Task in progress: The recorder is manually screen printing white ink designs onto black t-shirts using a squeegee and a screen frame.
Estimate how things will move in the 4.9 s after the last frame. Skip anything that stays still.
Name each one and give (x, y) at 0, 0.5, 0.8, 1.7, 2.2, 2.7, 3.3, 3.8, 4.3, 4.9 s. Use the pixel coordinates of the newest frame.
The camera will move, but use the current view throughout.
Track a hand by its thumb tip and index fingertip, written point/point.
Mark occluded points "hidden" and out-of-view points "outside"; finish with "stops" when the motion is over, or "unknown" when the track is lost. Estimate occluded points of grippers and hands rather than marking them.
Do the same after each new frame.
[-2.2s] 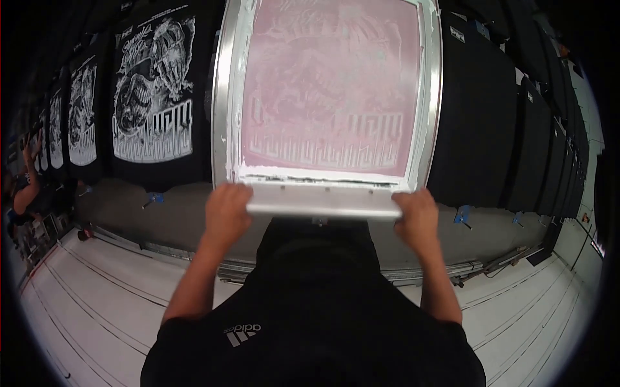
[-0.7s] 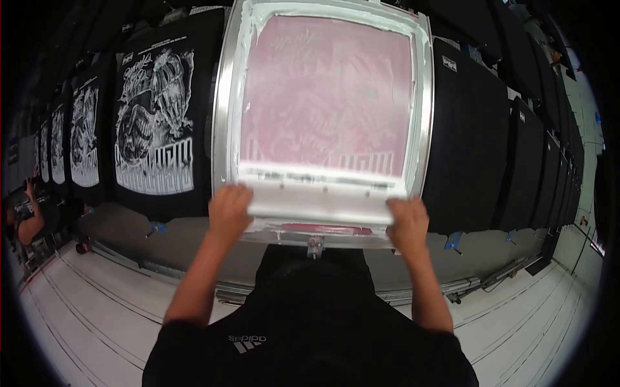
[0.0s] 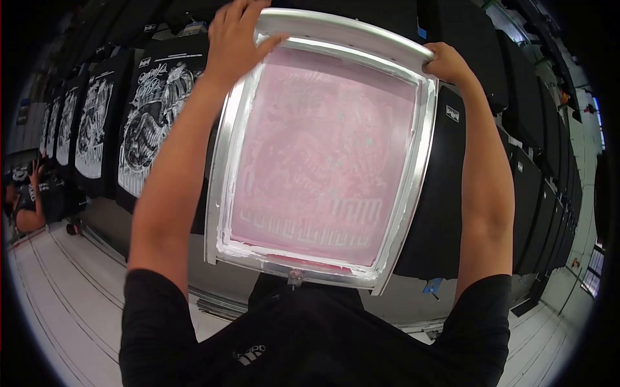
aluminum squeegee: (347, 35) (333, 34) (349, 58) (331, 144) (344, 40) (309, 233) (306, 248) (357, 58) (302, 270) (326, 155)
left hand: (284, 43)/(271, 19) (297, 292)/(298, 293) (298, 286)/(296, 290) (291, 285)/(285, 284) (288, 44)/(295, 17) (232, 226)/(238, 213) (235, 238)/(241, 229) (289, 52)/(286, 40) (231, 256)/(235, 247) (251, 147)/(256, 132)
right hand: (429, 69)/(420, 54) (393, 50)/(381, 34) (381, 76)/(368, 58) (372, 164)/(361, 148) (402, 65)/(396, 51) (391, 253)/(384, 239) (376, 269)/(373, 255) (422, 88)/(416, 75) (378, 286)/(371, 273) (402, 185)/(397, 166)

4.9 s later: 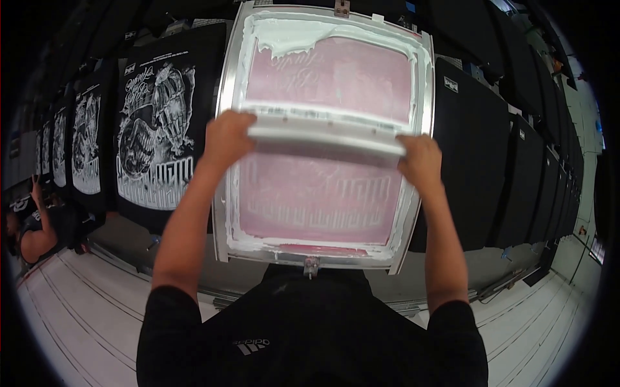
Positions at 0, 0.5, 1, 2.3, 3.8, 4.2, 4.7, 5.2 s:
aluminum squeegee: (328, 134) (337, 16) (334, 18) (314, 242) (461, 219) (456, 226) (481, 222) (475, 125)
aluminum screen frame with pink mesh: (326, 134) (326, 134) (328, 132) (324, 134) (455, 160) stops
left hand: (250, 136)/(254, 119) (267, 18)/(254, 6) (312, 278)/(311, 281) (259, 258)/(256, 255) (387, 212)/(374, 203) (387, 217)/(373, 207) (448, 216)/(449, 211) (436, 117)/(442, 104)
right hand: (409, 158)/(401, 139) (422, 41)/(409, 26) (409, 36)/(399, 23) (394, 256)/(395, 242) (500, 232)/(501, 223) (492, 236)/(495, 227) (507, 228)/(505, 220) (502, 144)/(501, 136)

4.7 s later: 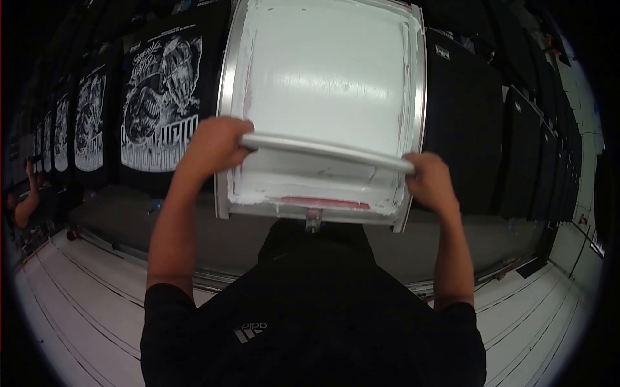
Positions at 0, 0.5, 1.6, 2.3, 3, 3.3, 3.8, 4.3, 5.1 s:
aluminum squeegee: (327, 155) (328, 46) (325, 92) (317, 202) (330, 49) outside outside (326, 100) (338, 25)
left hand: (248, 145)/(245, 138) (260, 52)/(265, 38) (250, 99)/(254, 82) (240, 204)/(244, 188) (262, 51)/(262, 38) (270, 3)/outside (313, 242)/(311, 247) (315, 233)/(314, 241) (306, 203)/(296, 199)
right hand: (413, 173)/(406, 161) (396, 65)/(391, 55) (402, 113)/(396, 98) (398, 207)/(390, 194) (404, 72)/(397, 59) (406, 19)/(398, 9) (383, 5)/outside (368, 107)/(354, 96) (370, 41)/(361, 32)

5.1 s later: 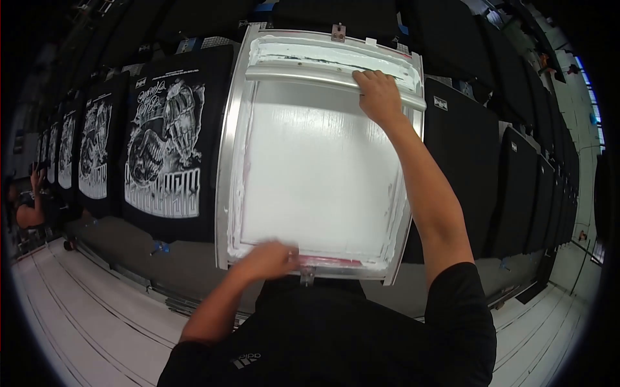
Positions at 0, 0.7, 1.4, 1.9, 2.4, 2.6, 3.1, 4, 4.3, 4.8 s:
aluminum squeegee: (334, 76) (319, 174) (310, 263) (324, 63) (310, 261) (310, 260) (322, 114) (314, 37) (323, 55) (310, 267)
left hand: (300, 258)/(292, 253) (246, 181)/(251, 164) (240, 261)/(245, 250) (264, 68)/(262, 57) (237, 258)/(242, 246) (240, 265)/(244, 253) (254, 114)/(256, 101) (307, 289)/(301, 294) (310, 287)/(306, 290) (311, 279)/(307, 279)
right hand: (366, 94)/(356, 84) (395, 184)/(389, 174) (379, 273)/(375, 259) (397, 85)/(390, 74) (389, 267)/(380, 253) (384, 273)/(377, 257) (399, 134)/(390, 117) (375, 53)/(365, 41) (365, 72)/(351, 58) (343, 278)/(333, 268)

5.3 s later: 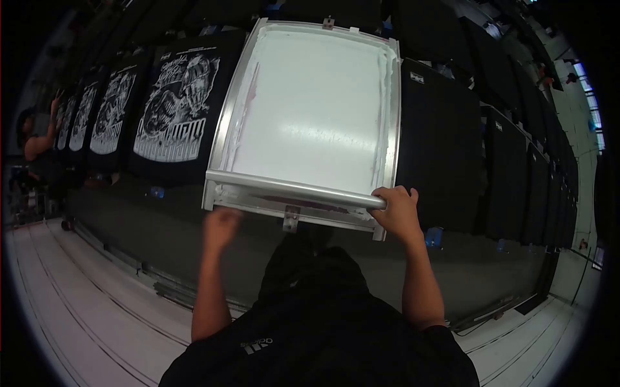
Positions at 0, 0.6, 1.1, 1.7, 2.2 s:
aluminum squeegee: (298, 192) (366, 198) (440, 208) (435, 195) (436, 200)
aluminum screen frame with pink mesh: (312, 118) (360, 133) (423, 147) (422, 151) (423, 146)
left hand: (233, 213)/(232, 213) (251, 183)/(255, 177) (360, 194)/(355, 188) (362, 180)/(359, 175) (361, 182)/(355, 176)
right hand: (373, 210)/(375, 197) (437, 214)/(438, 206) (487, 222)/(487, 214) (482, 212)/(481, 204) (482, 213)/(481, 207)

